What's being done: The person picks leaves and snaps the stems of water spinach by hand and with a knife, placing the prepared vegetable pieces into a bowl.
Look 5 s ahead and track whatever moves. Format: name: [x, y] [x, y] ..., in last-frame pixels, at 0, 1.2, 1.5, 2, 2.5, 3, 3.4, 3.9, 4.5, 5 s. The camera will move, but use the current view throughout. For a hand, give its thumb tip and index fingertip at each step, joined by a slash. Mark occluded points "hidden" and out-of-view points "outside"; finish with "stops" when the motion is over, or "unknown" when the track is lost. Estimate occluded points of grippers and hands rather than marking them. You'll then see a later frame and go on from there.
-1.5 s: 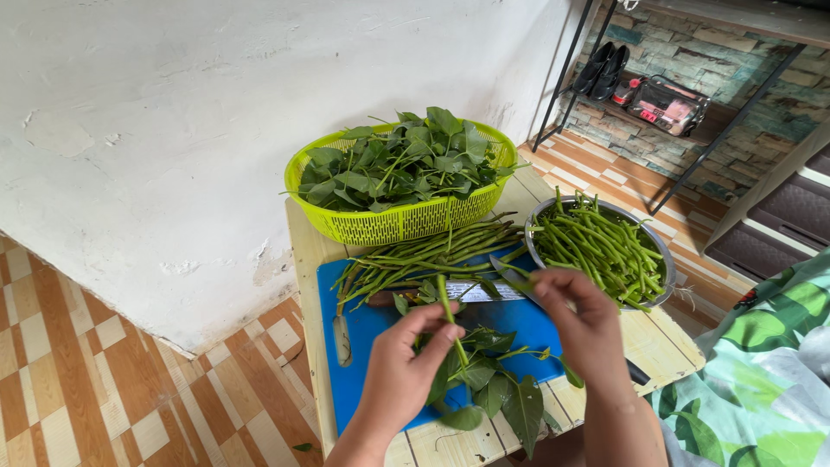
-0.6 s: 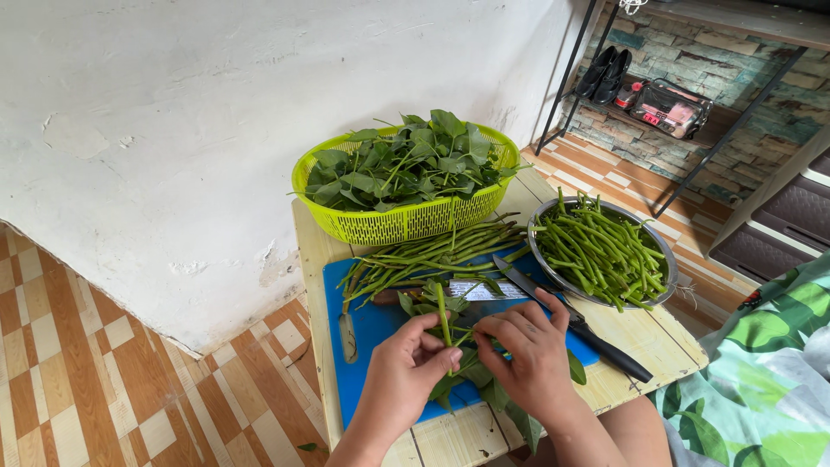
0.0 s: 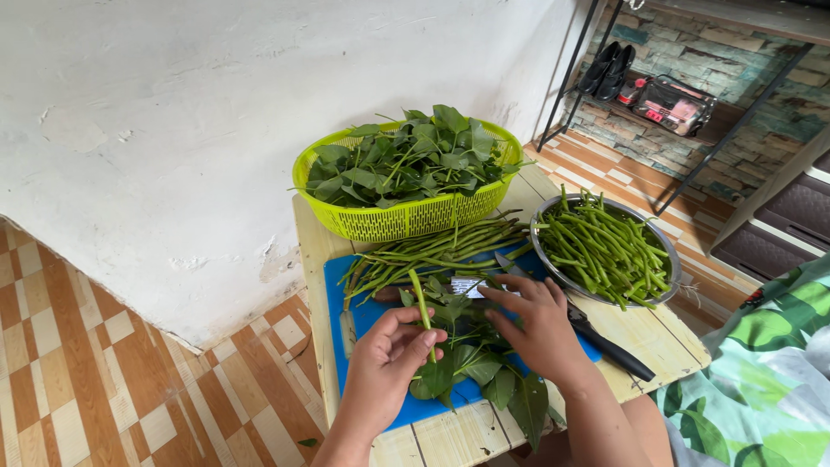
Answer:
bunch of short green stem pieces: hidden hidden hidden hidden [522, 303] [507, 305] [459, 337] [456, 353] [426, 333] [416, 330]
left hand: [431, 337]/[431, 318] [416, 394]/[412, 361] [427, 366]/[421, 356] [437, 352]/[423, 338] [422, 345]/[418, 334] [445, 330]/[442, 311] [454, 326]/[460, 319] [461, 375]/[464, 357] [434, 352]/[435, 338] [425, 347]/[428, 336]
right hand: [495, 313]/[487, 290] [672, 251]/[677, 248] [675, 257]/[676, 252] [523, 365]/[512, 335] [535, 317]/[530, 297] [523, 313]/[515, 281] [482, 368]/[472, 344] [481, 364]/[480, 356] [499, 276]/[499, 260] [508, 269]/[506, 261]

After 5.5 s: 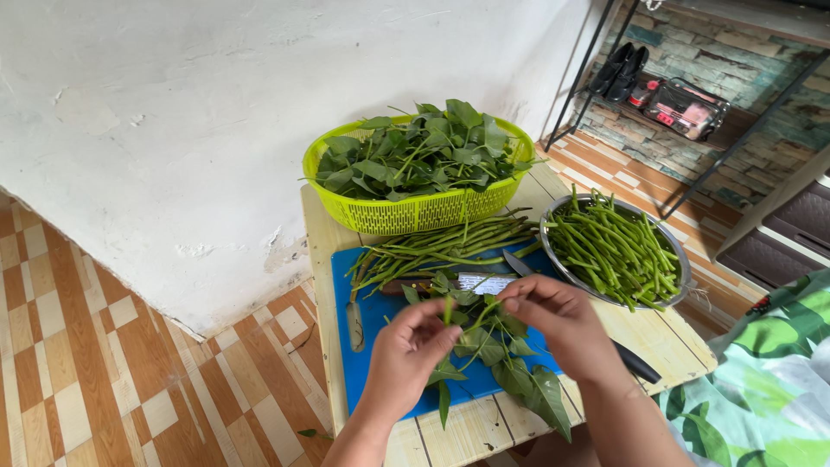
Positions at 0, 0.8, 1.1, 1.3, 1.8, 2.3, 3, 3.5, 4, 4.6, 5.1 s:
pile of water spinach leaves: [485, 342] [485, 342] [485, 342] [485, 342] [485, 342] [485, 342] [485, 342] [499, 307] [503, 293] [493, 302] [498, 301]
bunch of short green stem pieces: [449, 311] [451, 334] [447, 329] [448, 330] [444, 330] [440, 328] hidden hidden hidden hidden hidden
left hand: [456, 334]/[455, 310] [442, 339]/[454, 333] [432, 330]/[445, 321] [430, 327]/[440, 322] [444, 343]/[452, 338] [440, 349]/[447, 340] [456, 358]/[456, 320] [490, 352]/[477, 294] [472, 359]/[474, 337] [495, 393]/[467, 297] [469, 354]/[484, 327]
right hand: [513, 304]/[506, 298] [509, 316]/[500, 290] [479, 362]/[470, 341] [484, 354]/[482, 340] [466, 370]/[462, 356] [493, 335]/[488, 302] [568, 296]/[573, 275] [639, 221]/[643, 218] [586, 321]/[586, 300] [511, 366]/[495, 323] [528, 348]/[522, 312]

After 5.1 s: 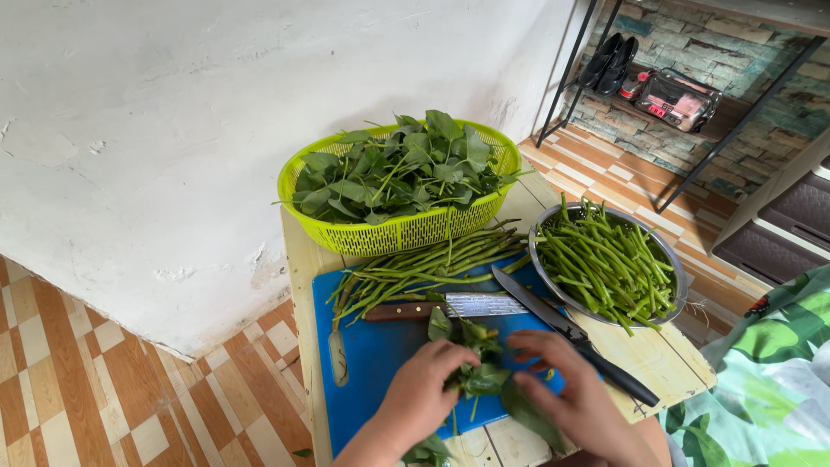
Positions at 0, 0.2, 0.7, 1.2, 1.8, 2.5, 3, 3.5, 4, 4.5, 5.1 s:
pile of water spinach leaves: [477, 366] [477, 330] [367, 107] hidden hidden hidden hidden hidden hidden hidden hidden
small bunch of leaf scraps: [427, 451] [427, 451] [427, 451] [427, 451] [427, 451] [439, 434] [444, 434] [431, 380] [450, 350] [459, 366] hidden
left hand: [457, 390]/[472, 361] [454, 348]/[459, 315] [348, 134]/[361, 105] [346, 179]/[336, 134] [411, 325]/[418, 309] [424, 436]/[425, 422] [448, 450]/[443, 419] [426, 387]/[420, 370] [456, 326]/[467, 324] [459, 336]/[469, 350] [386, 176]/[360, 146]
right hand: [521, 383]/[513, 344] [567, 357]/[562, 336] [523, 340]/[521, 320] [469, 325]/[457, 295] [465, 380]/[464, 369] [495, 374]/[488, 358] [498, 360]/[506, 327] [489, 378]/[481, 367] [528, 320]/[521, 310] [477, 368]/[472, 347] [493, 322]/[489, 313]

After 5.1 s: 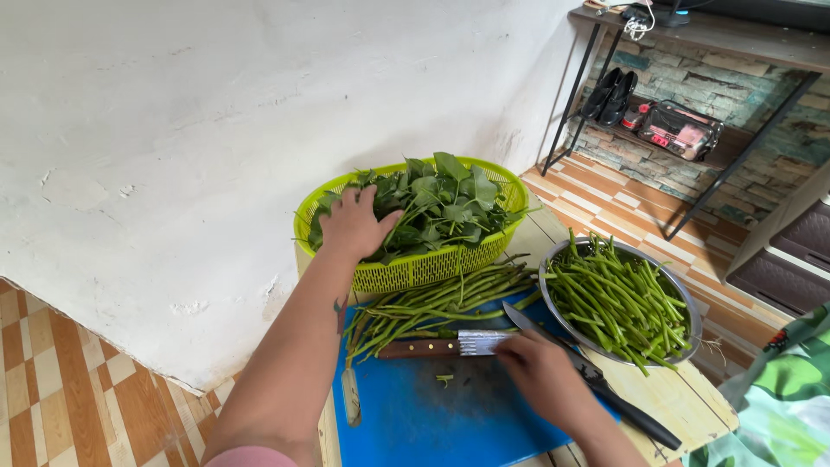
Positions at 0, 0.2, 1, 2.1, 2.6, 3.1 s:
lime-green plastic basket of leaves: [412, 223] [412, 223] [412, 225] [274, 286] outside [243, 463]
left hand: [396, 215]/[371, 187] [371, 193]/[357, 161] [349, 258]/[318, 276] [211, 408]/[240, 402] outside outside
right hand: [505, 361]/[501, 351] [443, 331]/[445, 325] [414, 216]/[410, 185] [573, 403]/[529, 367] [456, 410]/[449, 382] [506, 356]/[488, 347]

